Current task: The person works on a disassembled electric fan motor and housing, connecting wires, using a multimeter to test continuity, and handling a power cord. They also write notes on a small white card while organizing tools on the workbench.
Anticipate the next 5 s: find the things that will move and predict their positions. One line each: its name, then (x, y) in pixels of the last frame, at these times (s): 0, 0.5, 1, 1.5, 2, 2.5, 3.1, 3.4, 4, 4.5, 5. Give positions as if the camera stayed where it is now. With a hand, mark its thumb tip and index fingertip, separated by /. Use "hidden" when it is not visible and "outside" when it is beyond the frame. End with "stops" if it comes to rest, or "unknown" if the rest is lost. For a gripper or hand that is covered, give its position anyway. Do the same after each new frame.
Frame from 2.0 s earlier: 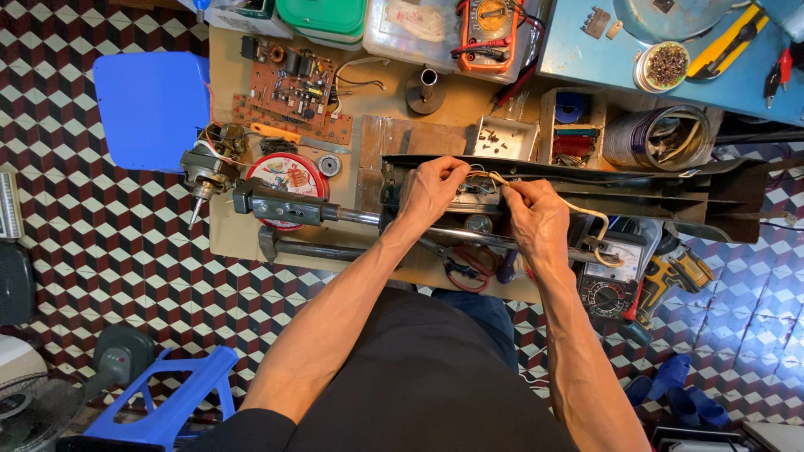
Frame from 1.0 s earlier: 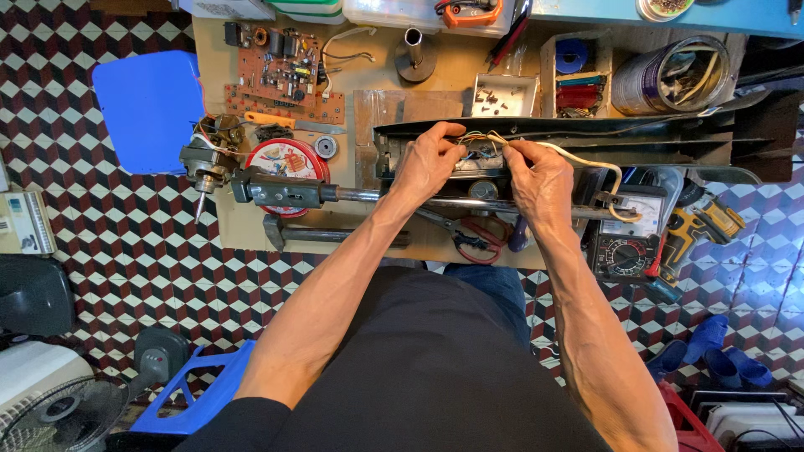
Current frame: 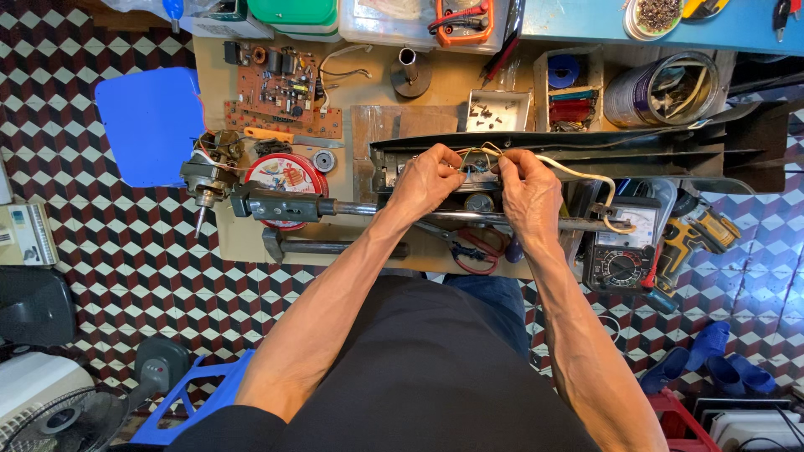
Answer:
left hand: (463, 176)/(457, 164) (464, 176)/(471, 155) (486, 171)/(485, 166) (484, 172)/(483, 167) (473, 168)/(480, 165) (443, 163)/(449, 155) (331, 186)/(332, 169) (332, 197)/(333, 182) (314, 208)/(314, 192) (354, 200)/(356, 184) (355, 201)/(358, 187)

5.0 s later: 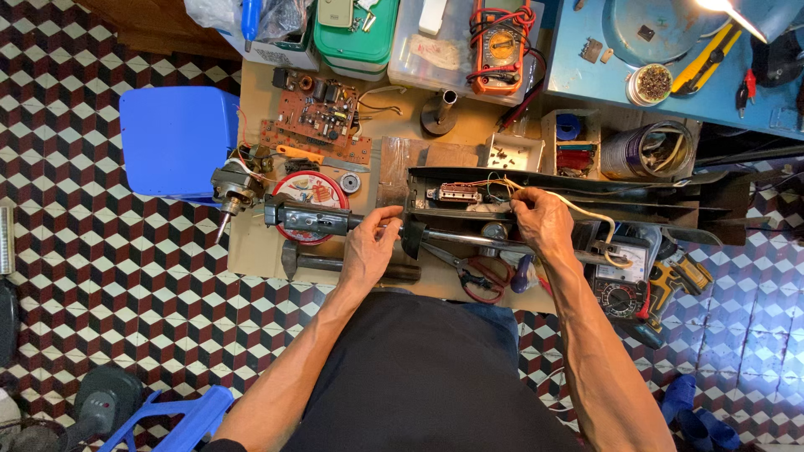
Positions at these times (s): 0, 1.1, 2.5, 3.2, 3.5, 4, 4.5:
left hand: (397, 223)/(399, 211) (438, 220)/(437, 221) (489, 246)/(487, 215) (488, 248)/(487, 217) (488, 256)/(485, 225) (487, 260)/(484, 233) (493, 215)/(489, 202)
right hand: (514, 201)/(514, 200) (541, 231)/(550, 211) (543, 255)/(544, 233) (541, 259)/(542, 235) (539, 258)/(540, 235) (535, 265)/(536, 240) (557, 271)/(562, 249)

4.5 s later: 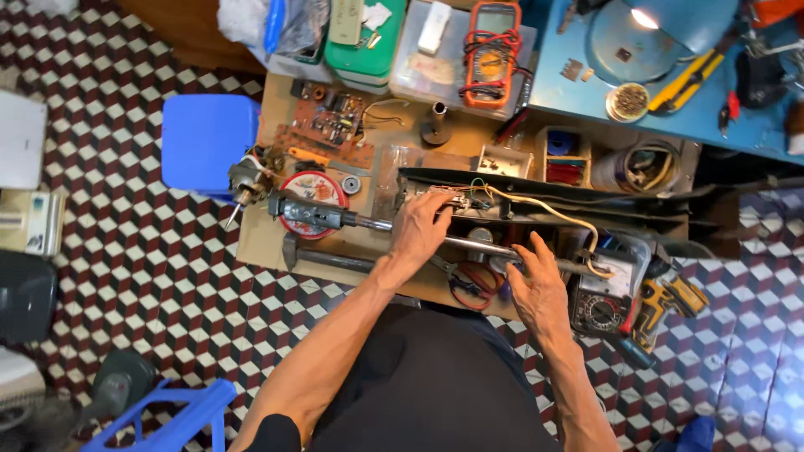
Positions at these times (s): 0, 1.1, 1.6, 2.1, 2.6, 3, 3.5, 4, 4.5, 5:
left hand: (449, 210)/(448, 198) (465, 177)/(467, 176) (465, 184)/(461, 178) (463, 187)/(462, 184) (463, 185)/(461, 185) (462, 183)/(461, 184) (466, 193)/(468, 189) (472, 200)/(475, 191) (482, 187)/(478, 193) (473, 186)/(470, 191)
right hand: (509, 267)/(517, 247) (485, 177)/(492, 181) (496, 175)/(497, 173) (499, 213)/(498, 208) (487, 224)/(489, 216) (545, 266)/(524, 273) (609, 300)/(564, 304) (520, 254)/(506, 262) (498, 258)/(486, 262) (503, 224)/(503, 218)

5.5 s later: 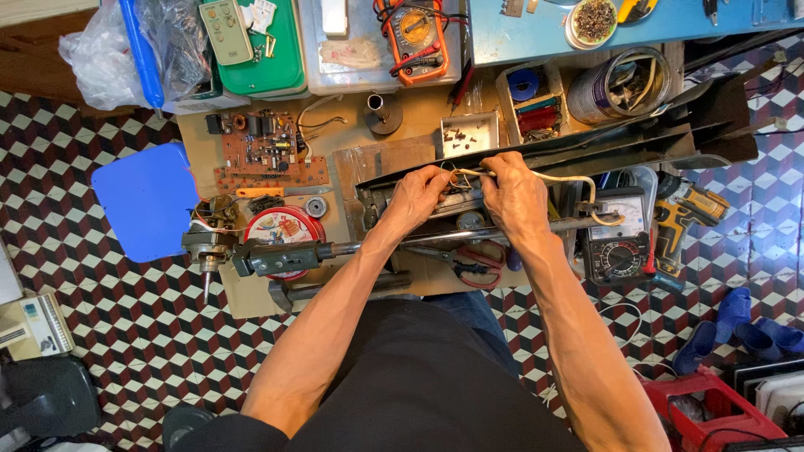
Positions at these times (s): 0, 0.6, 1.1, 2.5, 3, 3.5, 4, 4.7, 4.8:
dark hammer: (314, 291) (314, 291) (314, 291) (314, 291) (314, 291) (335, 284) (334, 279) (342, 295) (342, 295)
left hand: (447, 173)/(451, 180) (404, 193)/(411, 182) (332, 251)/(357, 261) (322, 309)/(333, 303) (321, 304)/(314, 281) (316, 297)/(312, 275) (311, 295)/(305, 284) (376, 306)/(375, 312) (385, 308)/(388, 314)
right hand: (485, 176)/(485, 162) (494, 236)/(490, 237) (463, 282)/(455, 273) (422, 310)/(428, 305) (412, 331)/(420, 297) (416, 343)/(426, 311) (435, 348)/(447, 319) (447, 347)/(449, 318) (450, 343)/(452, 316)

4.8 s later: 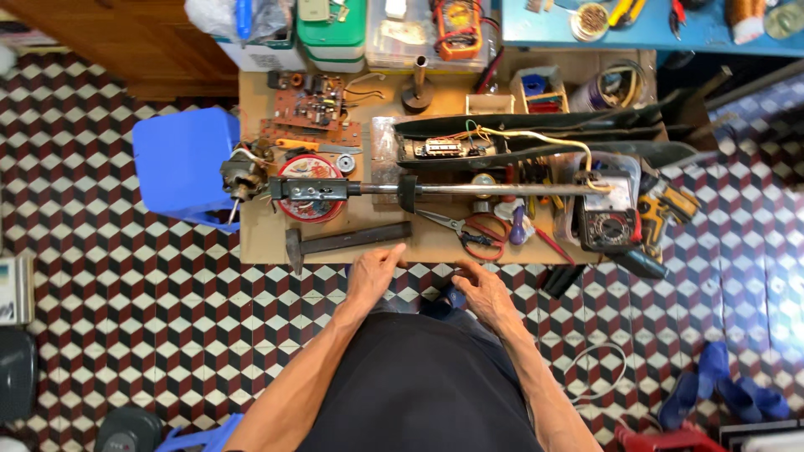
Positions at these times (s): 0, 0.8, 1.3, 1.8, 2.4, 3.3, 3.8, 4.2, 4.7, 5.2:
dark green fan column housing: (545, 138) (545, 138) (545, 138) (545, 138) (545, 138) (547, 161) (563, 153) (566, 151) (588, 144) (578, 149)
left hand: (400, 251)/(400, 265) (397, 246)/(401, 239) (529, 217)/(529, 210) (673, 244)/(673, 236) (690, 129)/(686, 118) (679, 117)/(665, 117) (687, 97)/(677, 97) (682, 101)/(675, 98) (711, 112)/(695, 88) (689, 156)/(690, 103)
right hand: (457, 280)/(459, 264) (460, 264)/(458, 242) (550, 272)/(562, 254) (673, 305)/(674, 291) (766, 265)/(747, 257) (766, 139)/(747, 139) (666, 166)/(648, 162) (686, 180)/(671, 183) (674, 161)/(664, 167) (678, 165)/(666, 170)

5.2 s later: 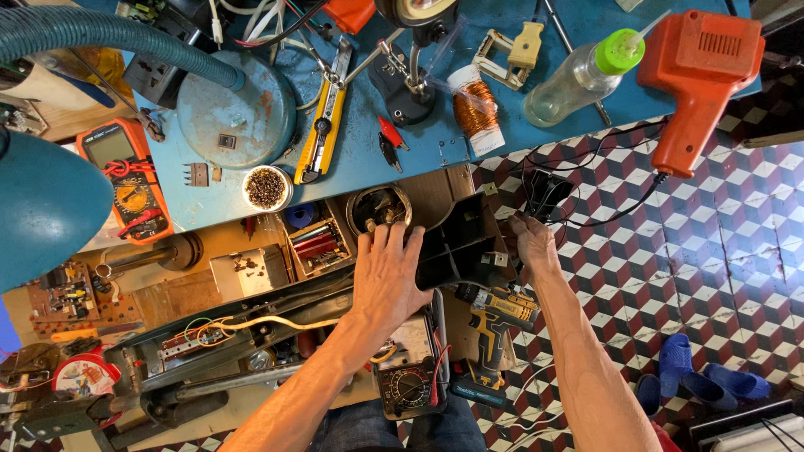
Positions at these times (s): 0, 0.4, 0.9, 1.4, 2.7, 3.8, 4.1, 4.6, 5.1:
black power cord: (538, 203) (520, 172) (542, 206) (541, 279) (655, 399) (700, 401) (776, 240) (671, 185) (671, 185)
long black plastic cover: (536, 239) (536, 239) (536, 239) (536, 239) (536, 239) (536, 239) (536, 239) (536, 239) (570, 218)
left hand: (433, 295)/(419, 226) (436, 308)/(422, 243) (452, 307)/(427, 246) (411, 281)/(436, 271) outside outside outside/(554, 434) (569, 331)/(545, 310) (545, 326)/(519, 311)
right hand: (515, 220)/(512, 219) (518, 175)/(514, 177) (566, 249)/(563, 241) (639, 371)/(632, 346) outside outside outside (543, 308)/(572, 294) (526, 296)/(562, 280)

